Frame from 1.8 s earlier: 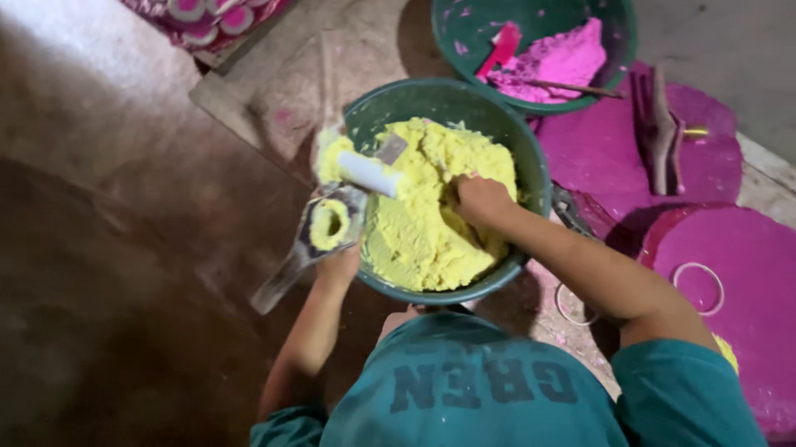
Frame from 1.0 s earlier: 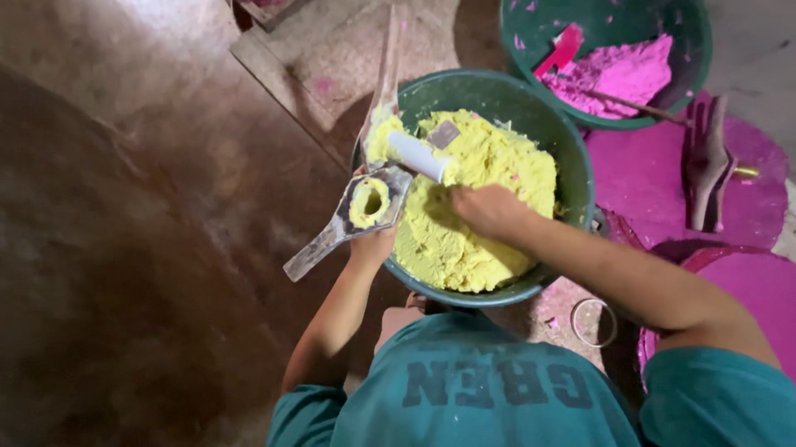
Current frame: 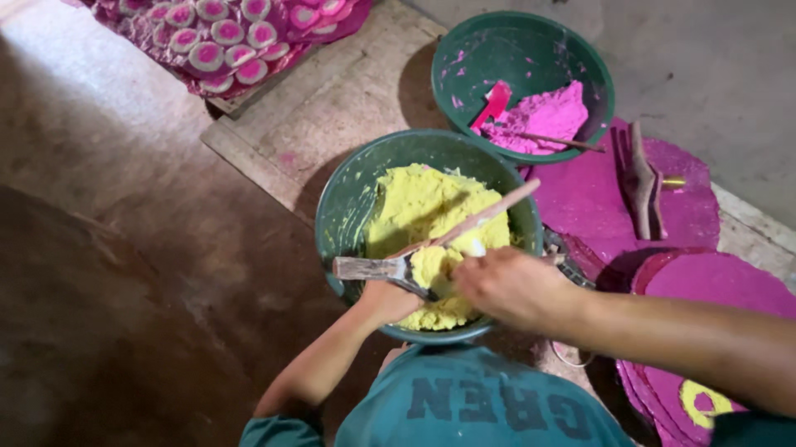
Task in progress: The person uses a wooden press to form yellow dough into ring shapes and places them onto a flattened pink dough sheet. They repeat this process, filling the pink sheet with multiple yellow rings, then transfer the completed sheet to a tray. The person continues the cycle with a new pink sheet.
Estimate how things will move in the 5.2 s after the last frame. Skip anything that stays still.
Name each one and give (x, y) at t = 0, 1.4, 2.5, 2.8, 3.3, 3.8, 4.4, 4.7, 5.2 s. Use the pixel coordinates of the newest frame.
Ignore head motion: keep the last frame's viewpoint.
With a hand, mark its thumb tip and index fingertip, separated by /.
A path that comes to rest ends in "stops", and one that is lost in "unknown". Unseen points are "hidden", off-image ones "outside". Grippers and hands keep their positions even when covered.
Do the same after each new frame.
wooden dough press with brass nozzle and yellow dough: (425, 252) (396, 215) (366, 196) (374, 179) (368, 165) (595, 295) outside outside outside
thin wooden-handled spatula: (458, 273) (442, 237) (470, 215) (432, 250) (445, 252) (457, 265) stops
thin white guide ring: (688, 334) (688, 334) (688, 334) (688, 334) (688, 334) (688, 334) (688, 334) (688, 334) (715, 342)
left hand: (434, 280)/(435, 242) (403, 230)/(401, 193) (391, 216)/(374, 179) (391, 201)/(369, 159) (390, 187)/(356, 148) (526, 341)/(549, 314) outside outside (740, 335)/(734, 323)
right hand: (483, 288)/(479, 278) (499, 251)/(476, 230) (497, 244)/(480, 218) (446, 270)/(440, 247) (452, 265)/(446, 252) (700, 273)/(625, 215) outside outside outside

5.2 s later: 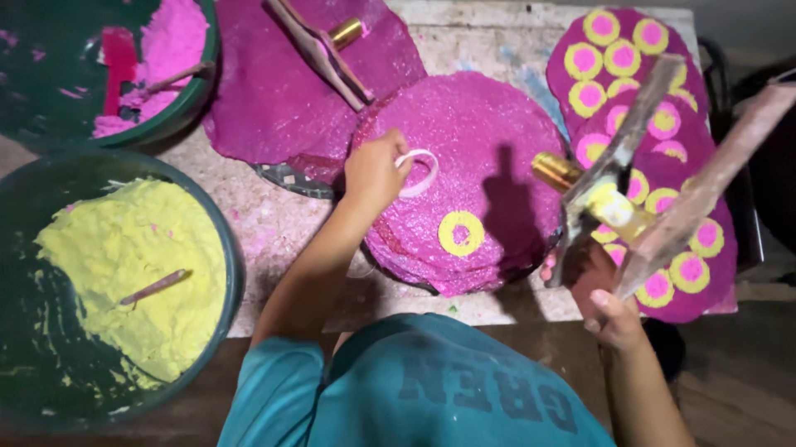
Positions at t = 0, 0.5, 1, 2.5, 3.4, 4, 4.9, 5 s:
wooden dough press with brass nozzle and yellow dough: (624, 211) (600, 189) (478, 203) (424, 174) (618, 199) (593, 186) (431, 174) (419, 171)
thin white guide ring: (417, 173) (425, 197) hidden hidden (420, 152) (413, 188) (400, 190) (400, 190)
left hand: (408, 165)/(400, 156) (426, 221)/(429, 213) (388, 133)/(417, 104) (344, 110)/(356, 113) (418, 174)/(400, 112) (409, 211)/(408, 201) (315, 111)/(345, 120) (304, 115)/(335, 127)
right hand: (595, 299)/(576, 262) (571, 274)/(548, 228) (558, 234)/(521, 254) (470, 196)/(475, 236) (654, 252)/(568, 245) (632, 233)/(551, 229) (479, 177)/(490, 220) (463, 181)/(473, 213)

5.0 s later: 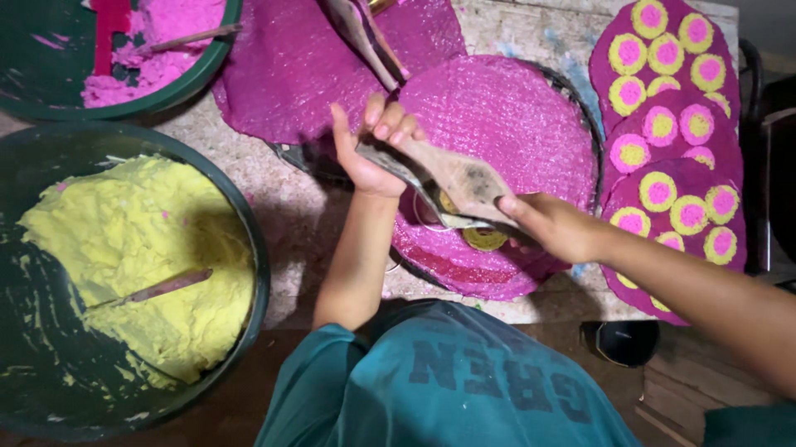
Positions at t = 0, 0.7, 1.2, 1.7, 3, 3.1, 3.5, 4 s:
wooden dough press with brass nozzle and yellow dough: (458, 185) (446, 178) (502, 154) (609, 163) (425, 145) (432, 147) (425, 129) (491, 120)
thin white guide ring: (434, 207) (434, 207) (434, 207) (443, 206) hidden hidden (418, 166) (418, 166)
left hand: (334, 107)/(369, 126) (333, 96)/(364, 121) (399, 101)/(433, 100) (441, 234)/(436, 166) (334, 66)/(348, 92) (345, 75)/(358, 100) (343, 44)/(354, 70) (415, 72)/(424, 56)
right hand: (506, 200)/(505, 230) (484, 197)/(482, 203) (553, 184)/(560, 190) (638, 231)/(575, 219) (469, 151)/(481, 189) (476, 151)/(493, 192) (470, 141)/(476, 160) (544, 140)/(548, 171)

